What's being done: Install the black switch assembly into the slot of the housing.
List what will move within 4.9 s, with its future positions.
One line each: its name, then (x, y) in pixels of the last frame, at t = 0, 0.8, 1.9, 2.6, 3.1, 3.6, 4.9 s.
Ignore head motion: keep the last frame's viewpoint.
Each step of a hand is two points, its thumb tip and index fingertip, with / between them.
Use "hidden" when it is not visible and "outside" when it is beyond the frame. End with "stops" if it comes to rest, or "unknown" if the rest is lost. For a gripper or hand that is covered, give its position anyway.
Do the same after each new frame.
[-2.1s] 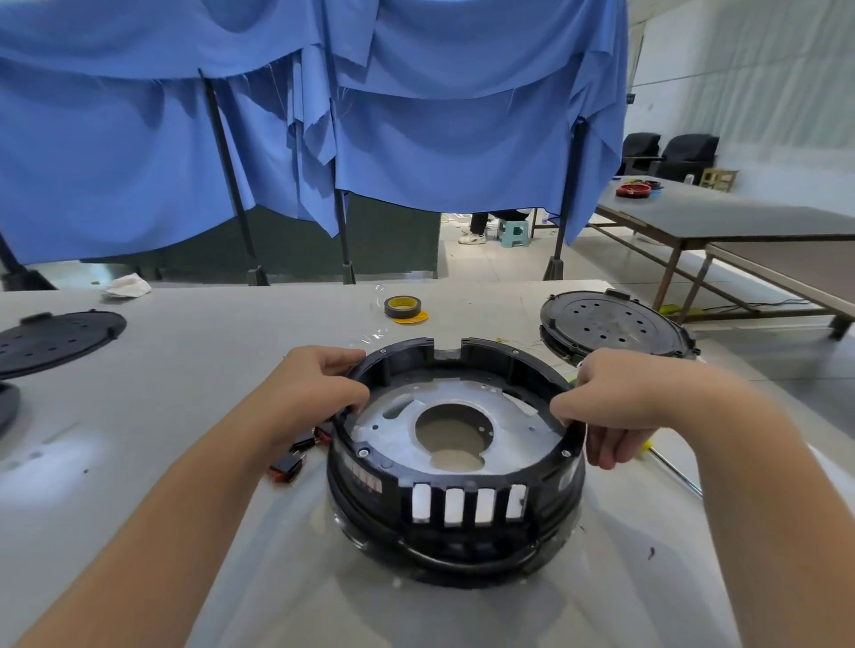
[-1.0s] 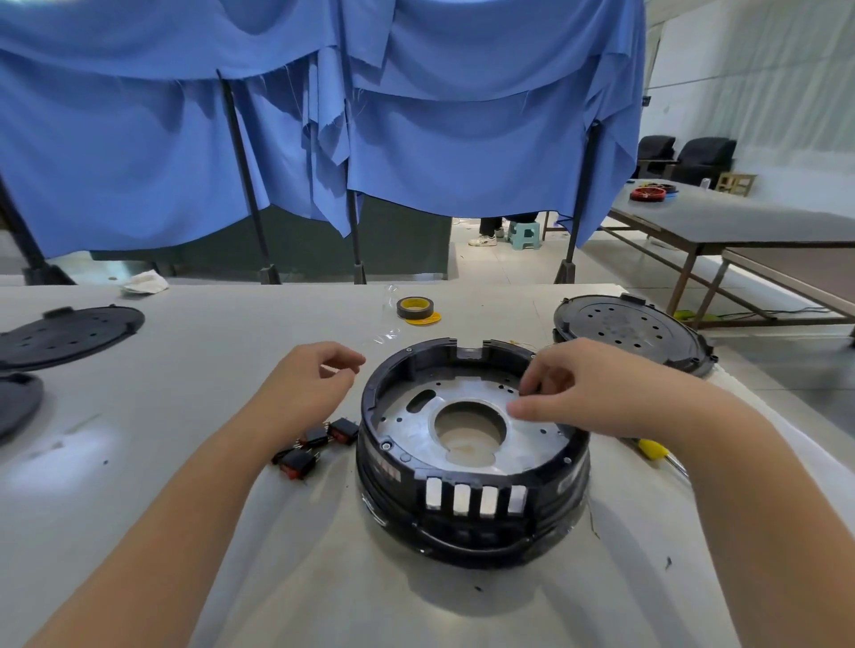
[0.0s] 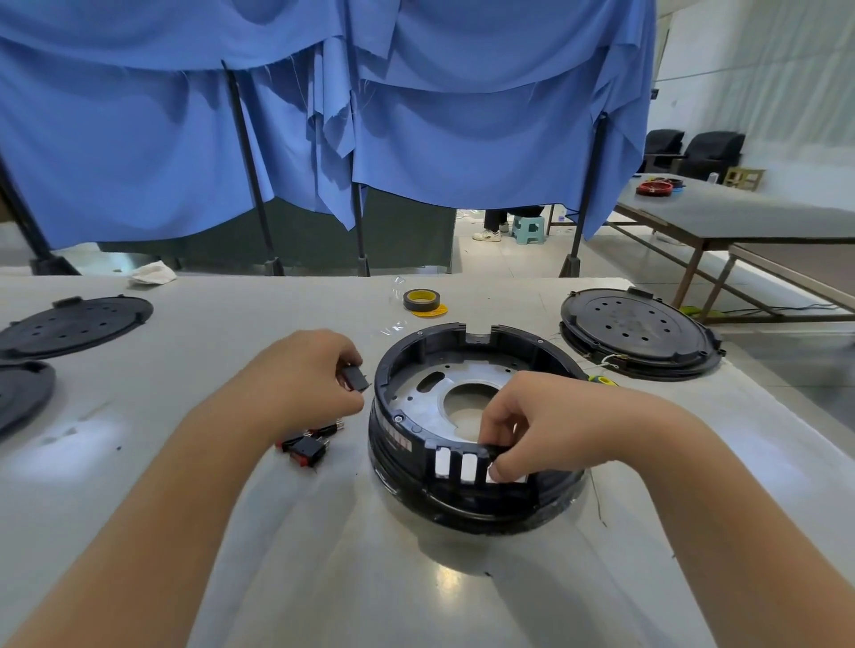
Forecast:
black and red rocker switch: (353, 378) (442, 430) (449, 492) (451, 477) stops
left hand: (355, 387)/(366, 358) (449, 446)/(456, 389) (445, 481)/(454, 452) (456, 490)/(452, 421) (459, 498)/(453, 427) (446, 472)/(454, 426) (443, 467)/(453, 425)
right hand: (484, 473)/(492, 463) (461, 460)/(471, 450) (477, 450)/(481, 443) (475, 460)/(476, 443) (459, 464)/(473, 447) (456, 471)/(473, 443) (462, 469)/(457, 464)

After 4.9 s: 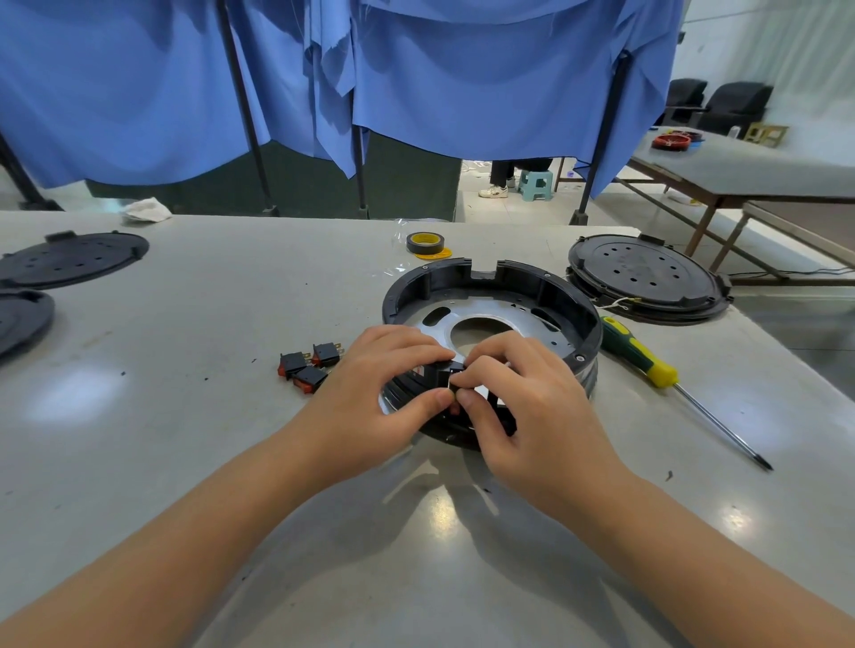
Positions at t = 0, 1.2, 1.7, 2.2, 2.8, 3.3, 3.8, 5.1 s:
left hand: (447, 390)/(458, 352) (445, 392)/(407, 414) (451, 396)/(414, 414) (463, 392)/(413, 404) (463, 396)/(435, 361) (437, 370)/(439, 350) (433, 398)/(436, 353) (338, 358)/(324, 341)
right hand: (467, 391)/(462, 388) (470, 385)/(465, 372) (470, 382)/(464, 372) (471, 383)/(464, 371) (454, 381)/(460, 371) (456, 377)/(461, 377) (455, 404)/(462, 374) (482, 374)/(477, 382)

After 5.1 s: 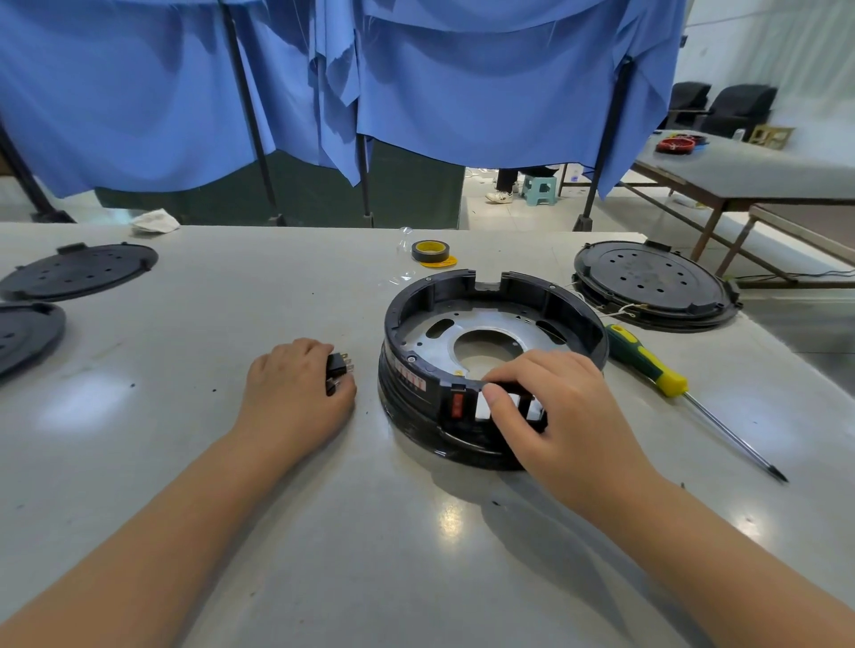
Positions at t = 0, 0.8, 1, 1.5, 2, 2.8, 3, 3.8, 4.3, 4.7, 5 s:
black and red rocker switch: (335, 366) (378, 335) (443, 366) (475, 411) (483, 413) (481, 403) stops
left hand: (345, 368)/(331, 352) (382, 352)/(393, 316) (439, 381)/(444, 342) (467, 410)/(474, 386) (481, 412)/(481, 385) (475, 422)/(469, 370) (476, 424)/(471, 372) (474, 417)/(483, 379) (475, 420)/(474, 358) (469, 404)/(476, 361) (471, 386)/(476, 359)
right hand: (490, 385)/(484, 393) (510, 389)/(494, 368) (509, 390)/(494, 374) (506, 394)/(495, 383) (497, 397)/(488, 383) (491, 402)/(486, 378) (492, 400)/(485, 379) (488, 416)/(476, 379) (487, 413)/(477, 377) (489, 410)/(478, 376) (488, 403)/(477, 379)

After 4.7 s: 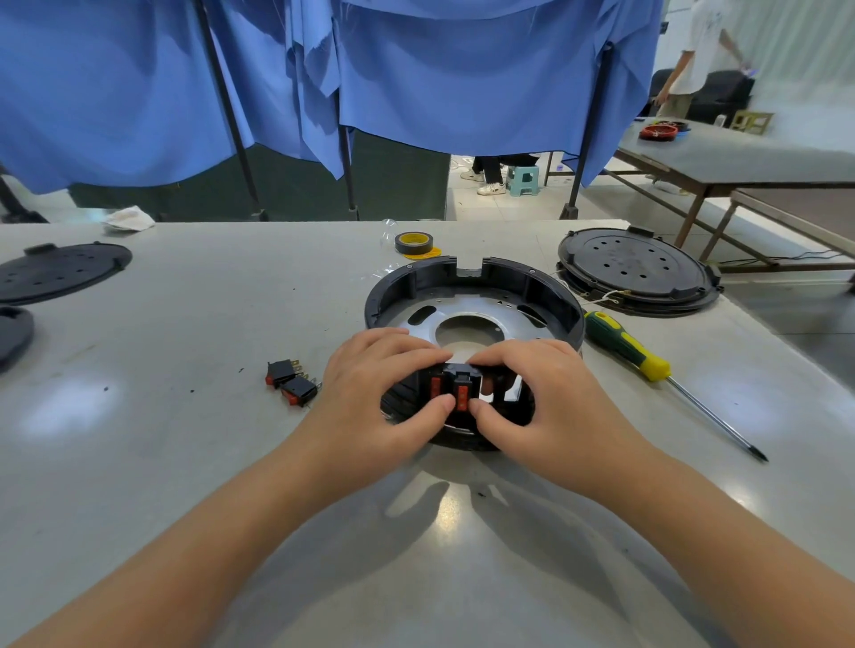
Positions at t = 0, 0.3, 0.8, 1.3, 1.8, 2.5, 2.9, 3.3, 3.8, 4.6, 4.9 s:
black and red rocker switch: (279, 371) (279, 371) (279, 371) (279, 371) (279, 371) (279, 371) (281, 370) (282, 368) (294, 351) (469, 383) (487, 396)
left hand: (451, 396)/(458, 352) (453, 377)/(458, 350) (451, 370)/(459, 352) (455, 394)/(459, 356) (448, 399)/(455, 360) (454, 371)/(459, 355) (333, 341)/(358, 313) (274, 354)/(257, 360) (301, 343)/(291, 343) (485, 407)/(452, 390) (507, 420)/(473, 405)
right hand: (471, 401)/(460, 367) (470, 394)/(459, 370) (469, 374)/(459, 374) (472, 402)/(462, 371) (475, 402)/(466, 370) (473, 379)/(466, 370) (473, 380)/(468, 368) (473, 379)/(468, 369) (475, 380)/(468, 369) (506, 388)/(480, 373) (506, 388)/(476, 371)

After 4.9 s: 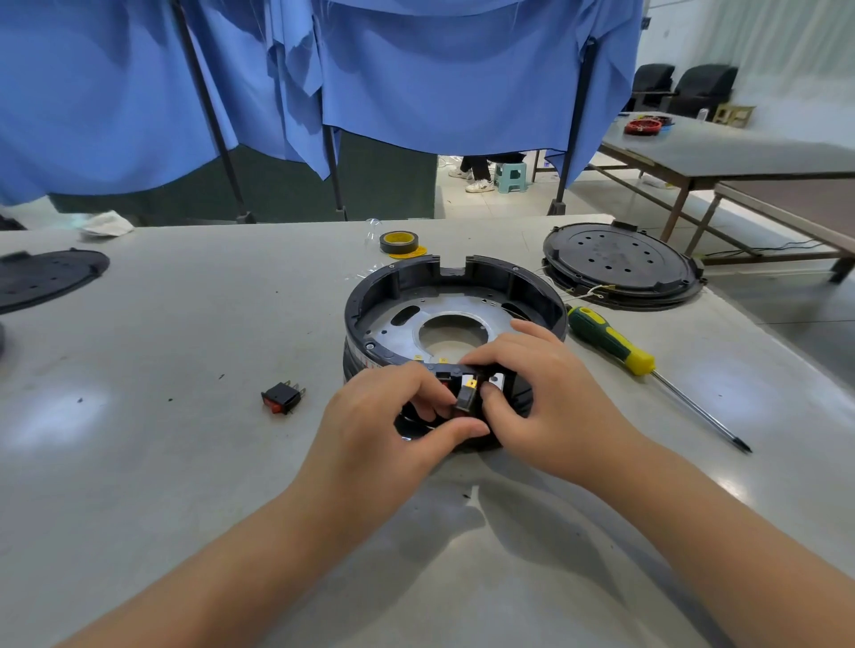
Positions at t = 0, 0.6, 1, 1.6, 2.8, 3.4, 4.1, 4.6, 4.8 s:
black and red rocker switch: (281, 397) (281, 397) (281, 397) (281, 397) (281, 397) (281, 397) (281, 397) (293, 376) (298, 368)
left hand: (488, 420)/(454, 406) (491, 407)/(452, 407) (481, 392)/(442, 391) (461, 399)/(460, 370) (456, 382)/(465, 361) (457, 406)/(464, 366) (457, 378)/(462, 364) (360, 342)/(363, 329) (320, 362)/(295, 345)
right hand: (488, 388)/(459, 371) (469, 386)/(450, 370) (471, 391)/(448, 368) (472, 393)/(462, 360) (476, 378)/(470, 366) (476, 401)/(467, 368) (473, 380)/(463, 359) stops

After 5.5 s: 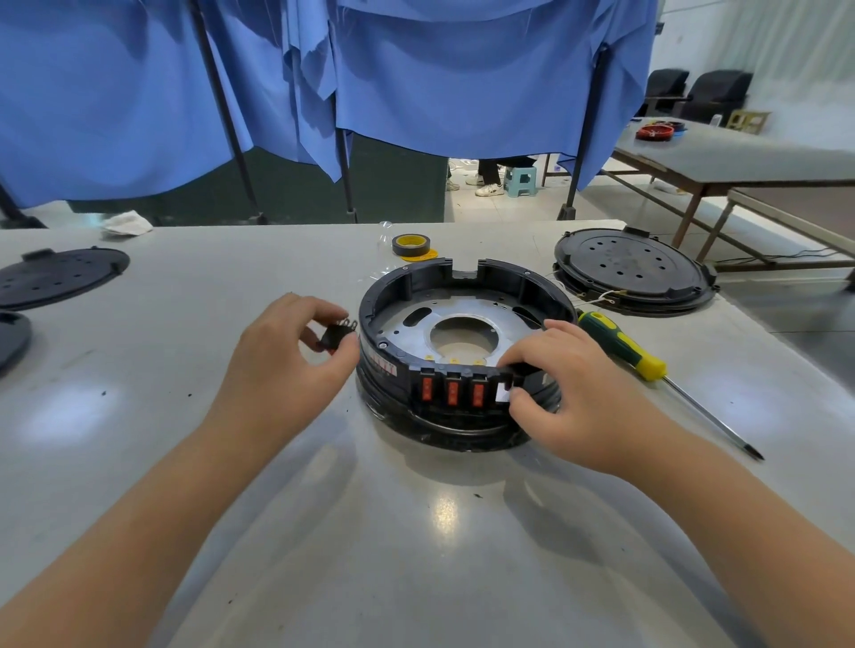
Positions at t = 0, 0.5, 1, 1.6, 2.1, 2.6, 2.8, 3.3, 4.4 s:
black and red rocker switch: (337, 335) (442, 383) (471, 391) (479, 411) (486, 408) (485, 403) stops
left hand: (351, 333)/(349, 317) (449, 394)/(450, 349) (483, 411)/(472, 357) (492, 432)/(473, 402) (505, 421)/(475, 400) (499, 415)/(468, 398) (505, 403)/(465, 377) (475, 384)/(478, 366) (470, 403)/(472, 371)
right hand: (512, 389)/(498, 383) (483, 372)/(467, 359) (484, 379)/(481, 377) (504, 368)/(469, 363) (510, 369)/(474, 366) (498, 385)/(475, 360) (494, 392)/(475, 357) (490, 385)/(476, 370) (494, 405)/(473, 364)

